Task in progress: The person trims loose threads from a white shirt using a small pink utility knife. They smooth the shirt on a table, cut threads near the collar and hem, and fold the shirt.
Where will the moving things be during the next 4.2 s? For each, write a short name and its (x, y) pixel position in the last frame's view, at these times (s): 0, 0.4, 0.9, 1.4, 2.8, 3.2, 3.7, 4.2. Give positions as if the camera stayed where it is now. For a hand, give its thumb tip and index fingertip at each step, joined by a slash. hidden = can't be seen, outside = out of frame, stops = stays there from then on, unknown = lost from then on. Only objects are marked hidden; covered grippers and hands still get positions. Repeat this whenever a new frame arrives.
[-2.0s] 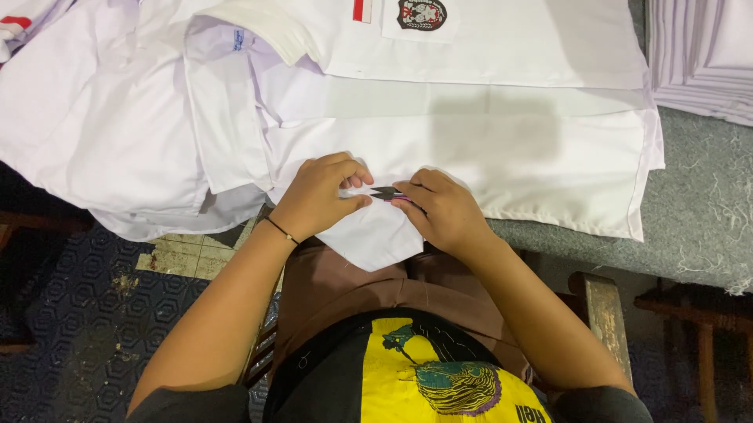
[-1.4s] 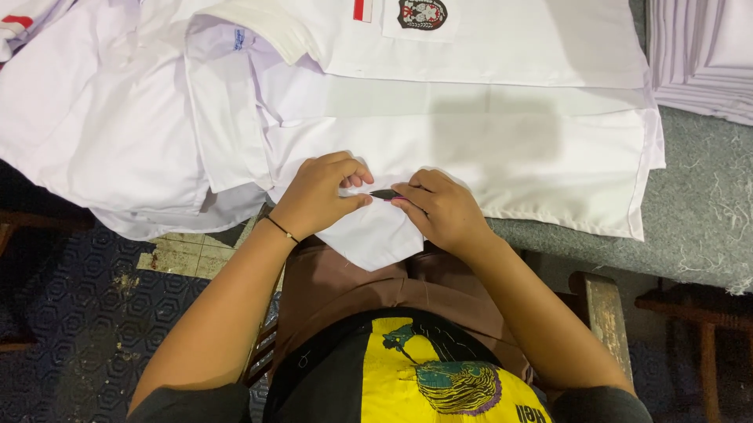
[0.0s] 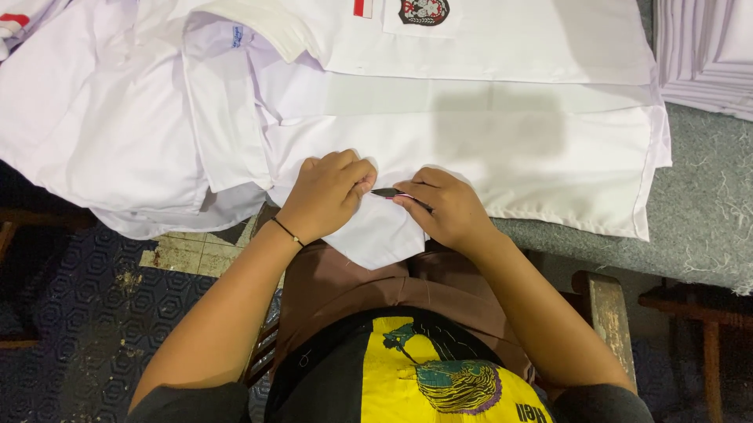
pink and black thread snips: (400, 196) (401, 196) (400, 196) (403, 194) (398, 197) (400, 197) (417, 189) (434, 181)
left hand: (363, 185)/(363, 194) (364, 181)/(363, 187) (364, 182)/(366, 184) (364, 189)/(367, 183) (363, 201)/(367, 186) (363, 199)/(368, 186) (367, 203)/(363, 200) (397, 273)/(403, 223)
right hand: (397, 196)/(397, 188) (397, 197)/(397, 188) (396, 197)/(397, 188) (397, 193)/(395, 187) (397, 197)/(397, 189) (398, 195)/(396, 188) (409, 188)/(402, 176) (424, 178)/(414, 167)

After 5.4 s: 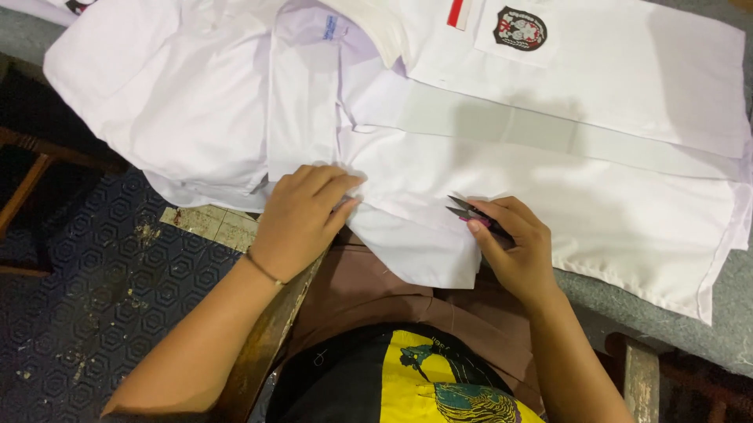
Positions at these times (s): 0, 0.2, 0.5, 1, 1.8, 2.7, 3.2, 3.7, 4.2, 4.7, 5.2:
pink and black thread snips: (480, 219) (442, 221) (396, 192) (394, 192) (375, 196) (392, 191) (404, 201) (410, 205) stops
white shirt with crest and flag patch: (494, 135) (489, 136) (485, 134) (483, 134) (483, 133) (481, 132) (487, 132) (490, 135) (482, 151) (482, 146) (483, 139)
left hand: (355, 204)/(360, 186) (354, 199)/(354, 180) (349, 192)/(349, 179) (348, 187)/(350, 185) (346, 184)/(347, 185) (332, 170)/(336, 186) (362, 198)/(363, 192) (371, 196)/(371, 196) (373, 191)/(365, 201) (372, 190)/(366, 197) (363, 186)/(360, 194)
right hand: (470, 220)/(467, 202) (432, 222)/(433, 202) (390, 196)/(389, 179) (387, 195)/(386, 179) (376, 200)/(378, 186) (386, 190)/(379, 180) (397, 203)/(397, 190) (402, 207)/(400, 193) stops

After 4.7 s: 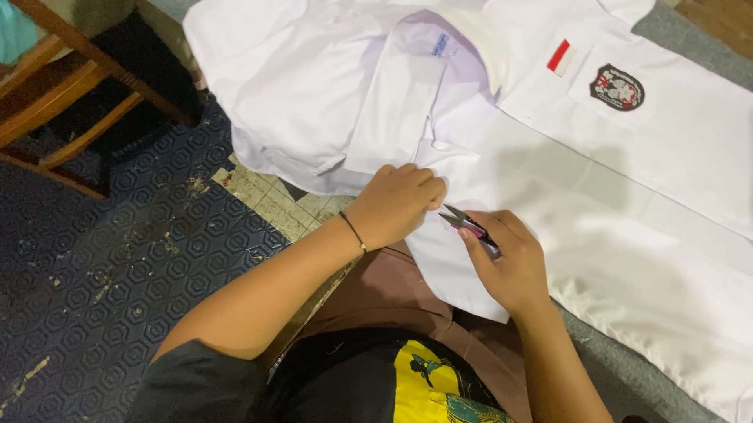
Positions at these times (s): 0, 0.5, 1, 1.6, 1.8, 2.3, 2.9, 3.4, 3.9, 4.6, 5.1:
pink and black thread snips: (471, 229) (482, 225) (479, 226) (476, 229) (476, 230) (478, 232) (476, 227) (468, 228) (467, 228) (577, 258) outside
left hand: (438, 203)/(429, 208) (432, 197)/(426, 203) (437, 208)/(433, 207) (437, 200)/(430, 209) (436, 200)/(430, 207) (434, 190)/(430, 200) (429, 206)/(425, 206) (433, 200)/(430, 206) (432, 196)/(440, 201) (384, 217)/(375, 234) (446, 247)/(461, 220)
right hand: (463, 229)/(465, 217) (463, 228)/(468, 217) (464, 228)/(468, 216) (459, 226)/(460, 218) (460, 225)/(459, 219) (464, 225)/(461, 218) (462, 225)/(460, 215) (458, 224)/(457, 215) (458, 224)/(456, 217) (564, 258)/(556, 243) outside

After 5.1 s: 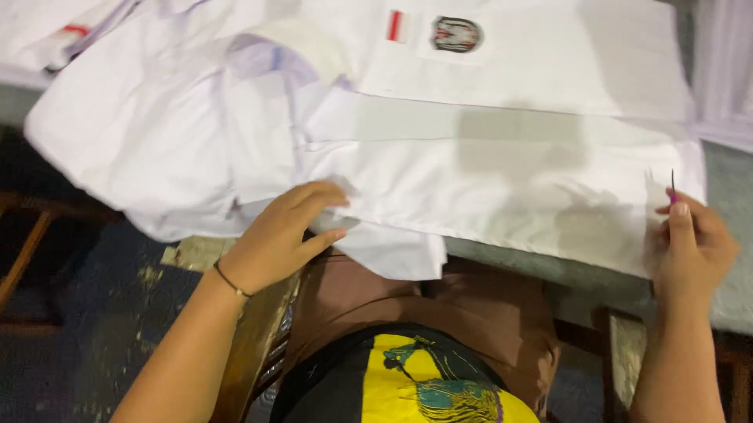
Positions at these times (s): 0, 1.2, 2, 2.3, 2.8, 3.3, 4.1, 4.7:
pink and black thread snips: (674, 199) outside stops
left hand: (341, 235)/(347, 205) (479, 214)/(468, 190) (451, 211)/(446, 168) (450, 210)/(449, 167) (446, 218)/(447, 170) (301, 216)/(315, 182) (256, 203)/(270, 197) (245, 201)/(262, 208)
right hand: (679, 206)/(665, 205) (554, 229)/(572, 192) (667, 206)/(711, 182) (703, 213)/(746, 192) (643, 207)/(672, 173) (693, 259)/(671, 244) outside/(734, 342) outside/(729, 385)

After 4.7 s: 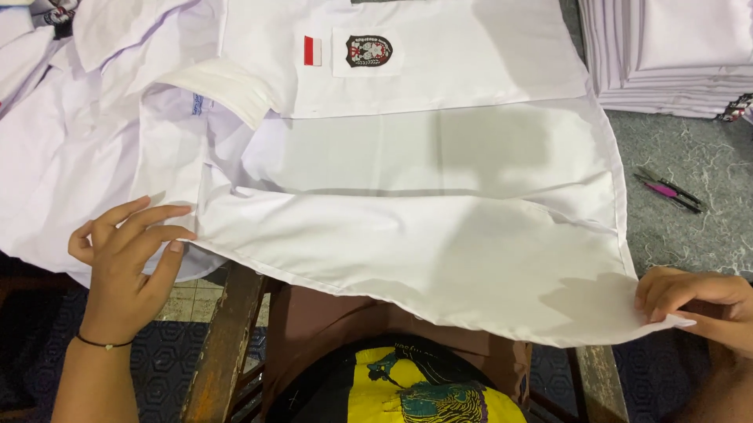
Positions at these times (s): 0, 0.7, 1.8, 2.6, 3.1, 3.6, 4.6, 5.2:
left hand: (175, 240)/(194, 244) (363, 242)/(370, 215) (318, 195)/(318, 161) (307, 194)/(305, 158) (311, 194)/(306, 162) stops
right hand: (677, 320)/(654, 323) (591, 320)/(579, 325) (578, 233)/(601, 200) (574, 265)/(622, 230) (493, 264)/(503, 218) (467, 272)/(477, 221) (626, 252)/(670, 224) (639, 258)/(673, 222)

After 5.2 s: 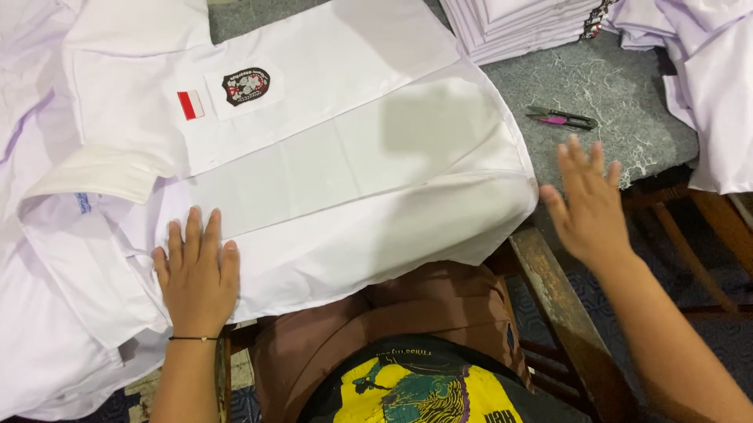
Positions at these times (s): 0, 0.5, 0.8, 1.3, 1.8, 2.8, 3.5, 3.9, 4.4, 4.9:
white shirt with crest and flag patch: (291, 180) (291, 180) (291, 180) (279, 176) (270, 175) (275, 159) (269, 139) (267, 134) (263, 133) (264, 142)
left hand: (228, 244)/(214, 212) (232, 256)/(215, 217) (241, 320)/(244, 288) (178, 297)/(190, 278) (148, 228)/(136, 257) (170, 184)/(154, 178) (184, 193)/(204, 182) (222, 213)/(225, 184) (229, 240)/(227, 211) (259, 294)/(258, 278)
right hand: (541, 191)/(557, 148) (546, 191)/(554, 159) (469, 243)/(461, 219) (337, 311)/(323, 277) (400, 290)/(381, 290) (503, 153)/(495, 171) (454, 53)/(472, 71) (453, 64)/(470, 71) (469, 80)/(490, 65) (513, 152)/(507, 115)

